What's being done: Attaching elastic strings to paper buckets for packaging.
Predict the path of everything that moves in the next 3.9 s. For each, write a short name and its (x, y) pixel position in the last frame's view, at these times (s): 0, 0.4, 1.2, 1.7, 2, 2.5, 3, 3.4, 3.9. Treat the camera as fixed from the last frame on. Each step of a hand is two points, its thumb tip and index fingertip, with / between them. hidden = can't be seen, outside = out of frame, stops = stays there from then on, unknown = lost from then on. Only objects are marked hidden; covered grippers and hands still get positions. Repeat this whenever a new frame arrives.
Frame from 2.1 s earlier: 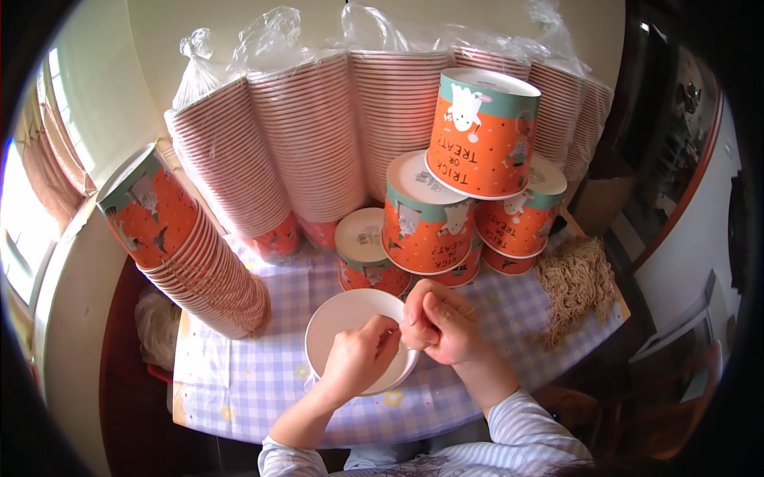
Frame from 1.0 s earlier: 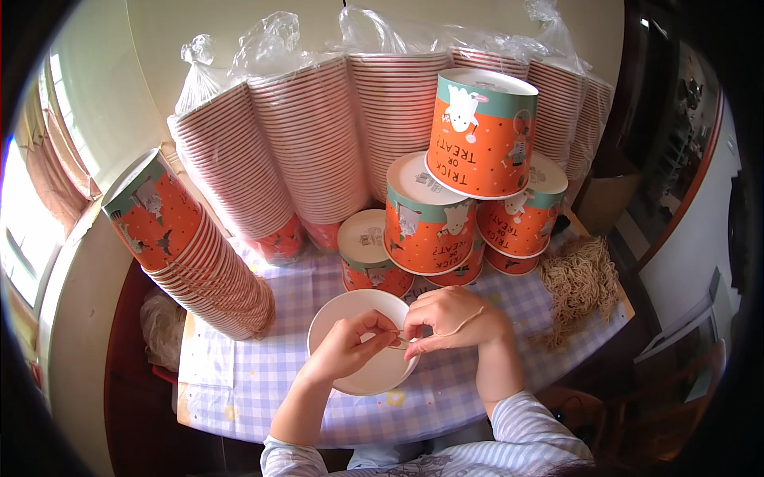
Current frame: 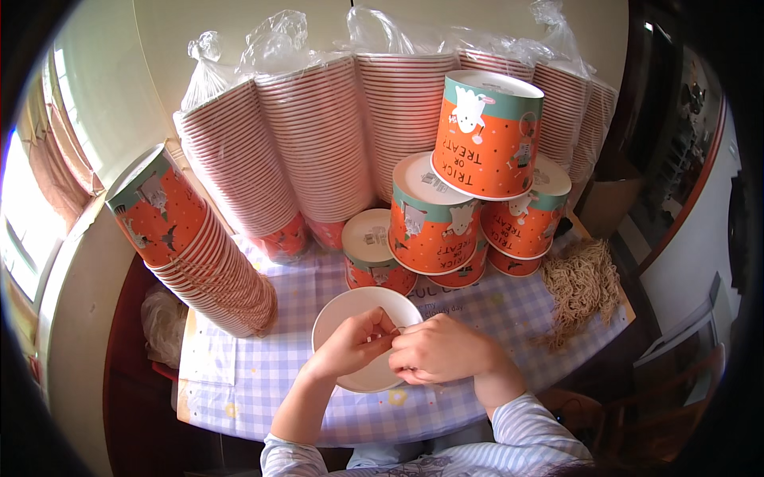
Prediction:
tan elastic string: (401, 333) (406, 328) (402, 327) (408, 325) (408, 326) (408, 328) (411, 329) stops
left hand: (392, 338)/(392, 333) (392, 340)/(390, 332) (395, 336)/(385, 325) (411, 343)/(406, 340) (411, 341)/(405, 340) (401, 336)/(405, 323) (403, 338)/(405, 330) (404, 337)/(403, 328) (399, 328)/(392, 312)
right hand: (405, 369)/(408, 367) (422, 378)/(421, 358) (403, 336)/(398, 315) (407, 327)/(402, 310) (407, 331)/(403, 313) (415, 329)/(411, 316) (416, 331)/(411, 319) (422, 324)/(415, 312) (420, 327)/(414, 310)

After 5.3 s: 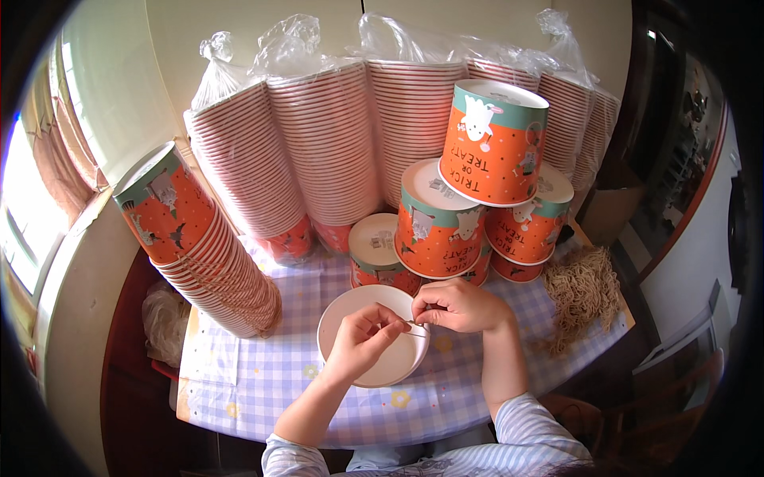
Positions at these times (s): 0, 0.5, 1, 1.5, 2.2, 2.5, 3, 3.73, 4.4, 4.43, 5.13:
tan elastic string: (415, 326) (416, 324) (416, 326) (410, 322) (402, 322) (399, 321) (442, 349) (410, 397) (409, 403) (409, 403) (413, 420)
left hand: (398, 324)/(399, 325) (400, 329)/(398, 323) (403, 326)/(403, 326) (399, 321)/(397, 320) (391, 321)/(390, 321) (392, 324)/(390, 322) (425, 363)/(416, 338) (353, 393)/(353, 386) (412, 431)/(409, 429) (412, 431)/(410, 430) (408, 386)/(408, 388)
right hand: (419, 319)/(420, 314) (423, 316)/(424, 312) (418, 320)/(418, 317) (420, 319)/(419, 313) (420, 333)/(413, 328) (415, 336)/(410, 332) (458, 353)/(458, 347) (421, 429)/(420, 428) (409, 443)/(411, 440) (409, 443)/(411, 439) (414, 455)/(419, 453)

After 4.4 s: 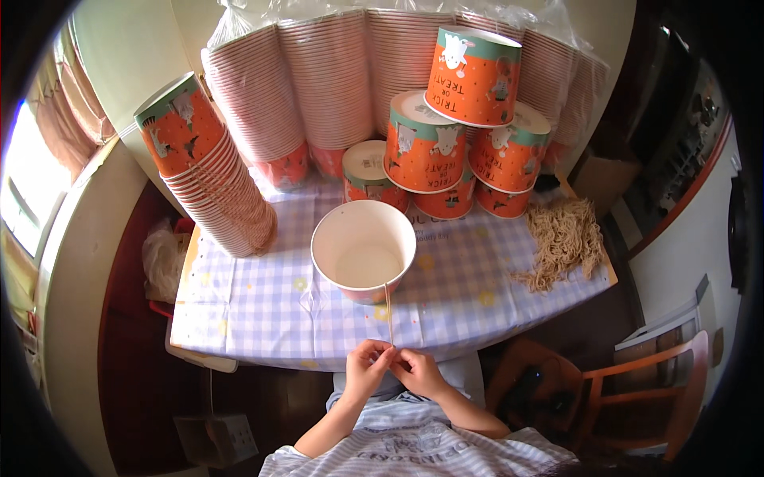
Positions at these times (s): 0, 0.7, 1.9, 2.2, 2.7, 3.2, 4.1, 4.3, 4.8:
tan elastic string: (390, 321) (394, 338) (392, 331) (389, 329) (386, 336) (427, 274) (393, 241) (392, 274) (277, 296)
left hand: (392, 349)/(391, 349) (389, 297)/(390, 300) (378, 282)/(381, 282) (375, 279)/(378, 279) (321, 284)/(315, 273) (354, 282)/(357, 277) (370, 275)/(368, 256) (342, 263)/(347, 253) (272, 265)/(273, 257)
right hand: (389, 363)/(392, 360) (394, 380)/(399, 379) (401, 382)/(404, 381) (400, 385)/(404, 383) (402, 407)/(400, 405) (459, 238)/(442, 267) (414, 220)/(388, 244) (364, 298)/(348, 296) (346, 380)/(324, 342)

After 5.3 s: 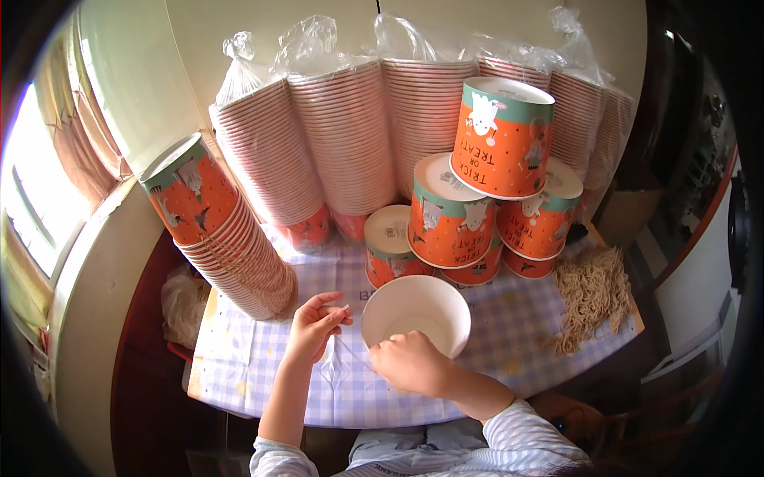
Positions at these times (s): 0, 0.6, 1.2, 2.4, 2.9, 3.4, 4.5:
orange paper bucket with white inside: (417, 322) (401, 305) (400, 306) (386, 311) (388, 311) (388, 312) (403, 304)
tan elastic string: (340, 312) (370, 353) (378, 350) (370, 333) (372, 332) (372, 334) (381, 329)
left hand: (337, 310)/(338, 301) (351, 326)/(353, 328) (362, 327)/(366, 331) (364, 328)/(367, 326) (368, 329)/(365, 326) (371, 331)/(364, 327) (380, 334)/(378, 332)
right hand: (385, 362)/(387, 357) (387, 333)/(385, 319) (393, 358)/(403, 344) (390, 346)/(396, 339) (390, 347)/(396, 340) (382, 347)/(397, 343) (398, 304)/(398, 302)

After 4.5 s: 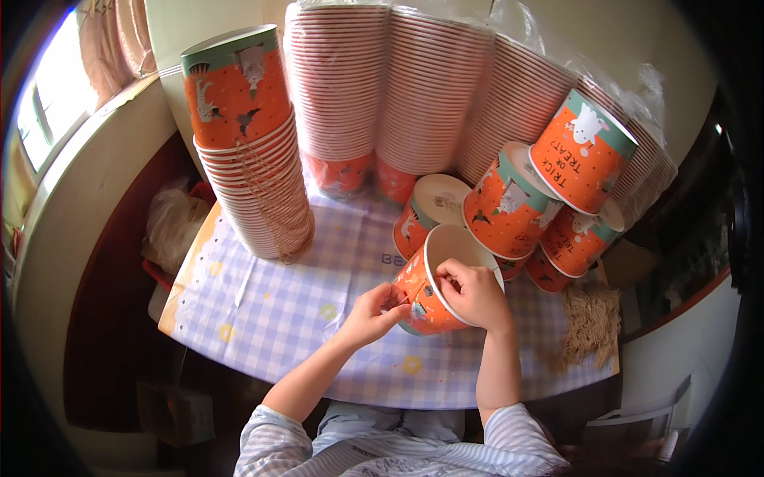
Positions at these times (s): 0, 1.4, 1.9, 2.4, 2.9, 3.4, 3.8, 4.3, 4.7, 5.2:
tan elastic string: (412, 301) (407, 285) (422, 277) (420, 278) (415, 284) (414, 280) (416, 286) (419, 287) (427, 286) (426, 283)
left hand: (408, 305)/(403, 302) (377, 312)/(409, 297) (412, 279)/(417, 270) (413, 293)/(412, 285) (411, 284)/(408, 276) (410, 280)/(409, 273) (409, 285)/(409, 282) (407, 289)/(405, 284) (410, 291)/(407, 289) (422, 296)/(419, 271)
right hand: (442, 279)/(442, 277) (421, 281)/(422, 278) (432, 275)/(428, 279) (431, 278)/(431, 274) (422, 288)/(421, 282) (414, 289)/(415, 279) (411, 294)/(410, 284) (422, 294)/(428, 289) (441, 289)/(449, 286) (425, 288)/(434, 281)

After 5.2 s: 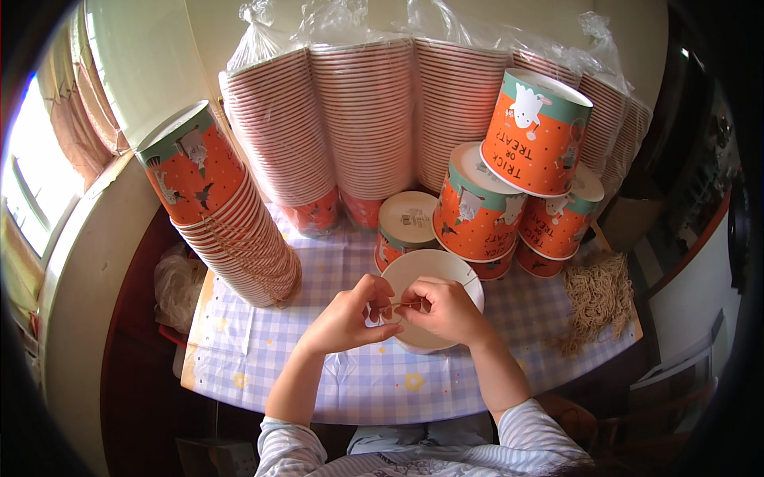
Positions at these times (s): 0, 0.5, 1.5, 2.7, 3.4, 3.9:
left hand: (397, 319)/(389, 297) (381, 294)/(379, 296) (373, 285)/(370, 290) (391, 309)/(390, 302) stops

